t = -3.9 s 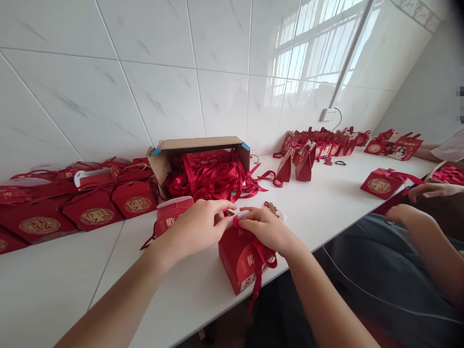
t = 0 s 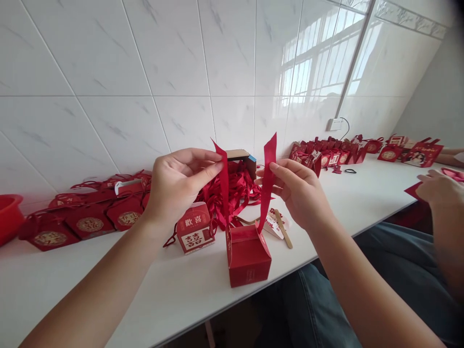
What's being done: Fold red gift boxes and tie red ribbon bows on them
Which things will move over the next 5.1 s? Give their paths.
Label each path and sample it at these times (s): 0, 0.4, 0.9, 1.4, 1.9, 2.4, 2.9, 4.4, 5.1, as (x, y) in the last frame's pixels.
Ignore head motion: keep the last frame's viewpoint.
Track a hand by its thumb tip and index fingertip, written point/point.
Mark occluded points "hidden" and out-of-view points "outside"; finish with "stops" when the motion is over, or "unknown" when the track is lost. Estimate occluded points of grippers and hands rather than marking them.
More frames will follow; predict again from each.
red gift box with white label: (248, 256) (248, 258) (246, 256) (246, 256) (246, 256) (249, 254) (249, 256) (248, 256) (247, 271)
red satin ribbon: (261, 222) (239, 167) (240, 172) (247, 188) (240, 193) (246, 218) (248, 241) stops
left hand: (222, 166)/(221, 160) (232, 168)/(207, 149) (235, 173)/(227, 140) (233, 195)/(243, 180) (228, 176)/(239, 185) (203, 213)/(205, 188) (197, 246)/(204, 236) (221, 253)/(218, 263) (240, 246)/(255, 246)
right hand: (270, 163)/(266, 171) (248, 170)/(243, 171) (241, 163)/(238, 175) (249, 175)/(243, 188) (253, 193)/(243, 201) (287, 207)/(284, 219) (310, 228)/(310, 226) (278, 232)/(279, 246) (252, 254)/(258, 253)

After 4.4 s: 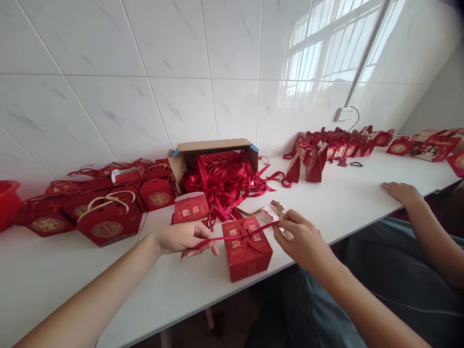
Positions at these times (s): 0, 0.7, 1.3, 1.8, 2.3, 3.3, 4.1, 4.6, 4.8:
red gift box with white label: (246, 249) (244, 265) (241, 255) (240, 254) (239, 259) (403, 193) stops
red satin ribbon: (245, 235) (246, 233) (242, 242) (241, 240) (230, 234) (327, 172) stops
red gift box with red cord handles: (191, 212) (191, 212) (191, 212) (191, 212) (191, 212) (193, 219) (202, 226) (216, 234) (217, 237)
red satin ribbon: hidden hidden hidden hidden hidden (242, 222) (282, 199) (337, 264) (297, 287)
left hand: (218, 245)/(214, 256) (238, 239)/(254, 239) (212, 231)/(215, 237) (218, 236)/(215, 238) (226, 239)/(217, 243) (177, 208)/(172, 197) (189, 219)/(190, 210) (209, 221)/(214, 215) (217, 223)/(221, 217)
right hand: (279, 226)/(279, 239) (251, 248)/(256, 247) (271, 249)/(274, 253) (277, 212)/(273, 220) (240, 241)/(237, 244) (318, 191)/(355, 181) (303, 189)/(289, 199) (328, 192)/(336, 183) (247, 213)/(255, 209)

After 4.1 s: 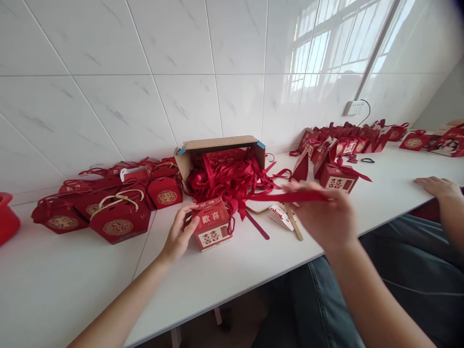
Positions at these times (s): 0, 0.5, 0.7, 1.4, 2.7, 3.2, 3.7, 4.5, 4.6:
red gift box with red cord handles: (212, 224) (227, 232) (227, 235) (232, 244) (235, 243) (235, 243) (236, 243) (236, 243) (238, 240)
red satin ribbon: (294, 196) (360, 266) (313, 288) (271, 271) (263, 246) (263, 243) (264, 244) (261, 240) (241, 214)
left hand: (197, 217)/(198, 208) (218, 219)/(222, 213) (226, 221)/(229, 215) (222, 219)/(234, 216) (215, 212)/(219, 208) (214, 211)/(218, 208) (214, 211)/(218, 208) (207, 212)/(203, 217) (195, 213)/(191, 217)
right hand: (317, 186)/(303, 196) (350, 189)/(358, 179) (259, 211)/(267, 207) (241, 218)/(250, 223) (231, 215)/(238, 226) (234, 215)/(239, 227) (233, 215)/(239, 225) (238, 206)/(240, 210) (255, 212)/(256, 210)

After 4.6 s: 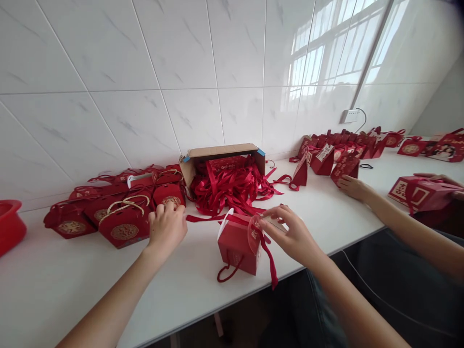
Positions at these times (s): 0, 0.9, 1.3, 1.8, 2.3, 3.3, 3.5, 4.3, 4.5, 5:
red gift box with red cord handles: (240, 244) (241, 245) (243, 247) (248, 249) stops
red satin ribbon: (243, 219) (247, 218) (259, 215) (247, 181) (244, 179) (246, 197) (246, 194) (246, 231) stops
left hand: (199, 218)/(195, 222) (202, 191)/(206, 192) (214, 178)/(212, 178) (244, 178)/(243, 175) (240, 176)/(240, 179) (244, 188)/(253, 195) (244, 185)/(244, 188) (190, 242)/(187, 248) (199, 235)/(200, 227) (243, 235)/(233, 227)
right hand: (255, 216)/(257, 215) (303, 200)/(298, 197) (287, 179)/(287, 184) (250, 170)/(249, 189) (252, 175)/(247, 184) (260, 195)/(244, 199) (261, 197)/(245, 193) (307, 239)/(302, 237) (309, 227)/(310, 214) (259, 227)/(268, 235)

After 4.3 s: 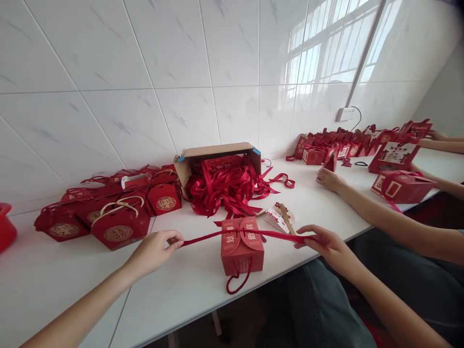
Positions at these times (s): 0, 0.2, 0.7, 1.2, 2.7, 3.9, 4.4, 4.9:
red gift box with red cord handles: (242, 246) (242, 247) (244, 247) (244, 246) (244, 261) (241, 257) (304, 203) (317, 180)
red satin ribbon: (241, 230) (241, 229) (243, 228) (243, 229) (242, 233) (239, 238) (316, 187) (326, 170)
red gift box with gold handles: (120, 225) (120, 225) (120, 225) (120, 225) (120, 225) (120, 225) (119, 224) (164, 214)
left hand: (184, 242)/(181, 248) (193, 235)/(195, 227) (237, 234)/(227, 227) (236, 236)/(223, 240) (236, 233)/(242, 239) (200, 230)/(209, 218) (139, 212)/(100, 209) (159, 208)/(146, 198)
right hand: (301, 238)/(297, 236) (304, 226)/(304, 213) (253, 226)/(263, 234) (256, 229)/(270, 232) (248, 243)/(252, 247) (257, 271)/(256, 210) (307, 208)/(332, 187) (264, 240)/(262, 234)

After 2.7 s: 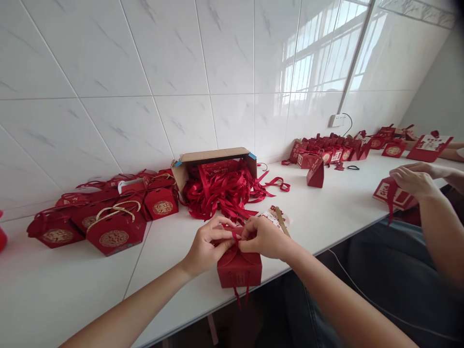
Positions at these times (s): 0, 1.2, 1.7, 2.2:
red gift box with red cord handles: (239, 263) (236, 259) (297, 206) (310, 183)
red satin ribbon: (237, 235) (235, 240) (308, 191) (318, 174)
red gift box with gold handles: (116, 231) (116, 231) (116, 228) (161, 217)
left hand: (232, 236)/(237, 241) (197, 233)/(206, 221) (136, 215)/(97, 213) (157, 212)/(143, 201)
right hand: (243, 245)/(247, 249) (252, 272)/(251, 213) (300, 210)/(324, 190) (260, 242)/(258, 236)

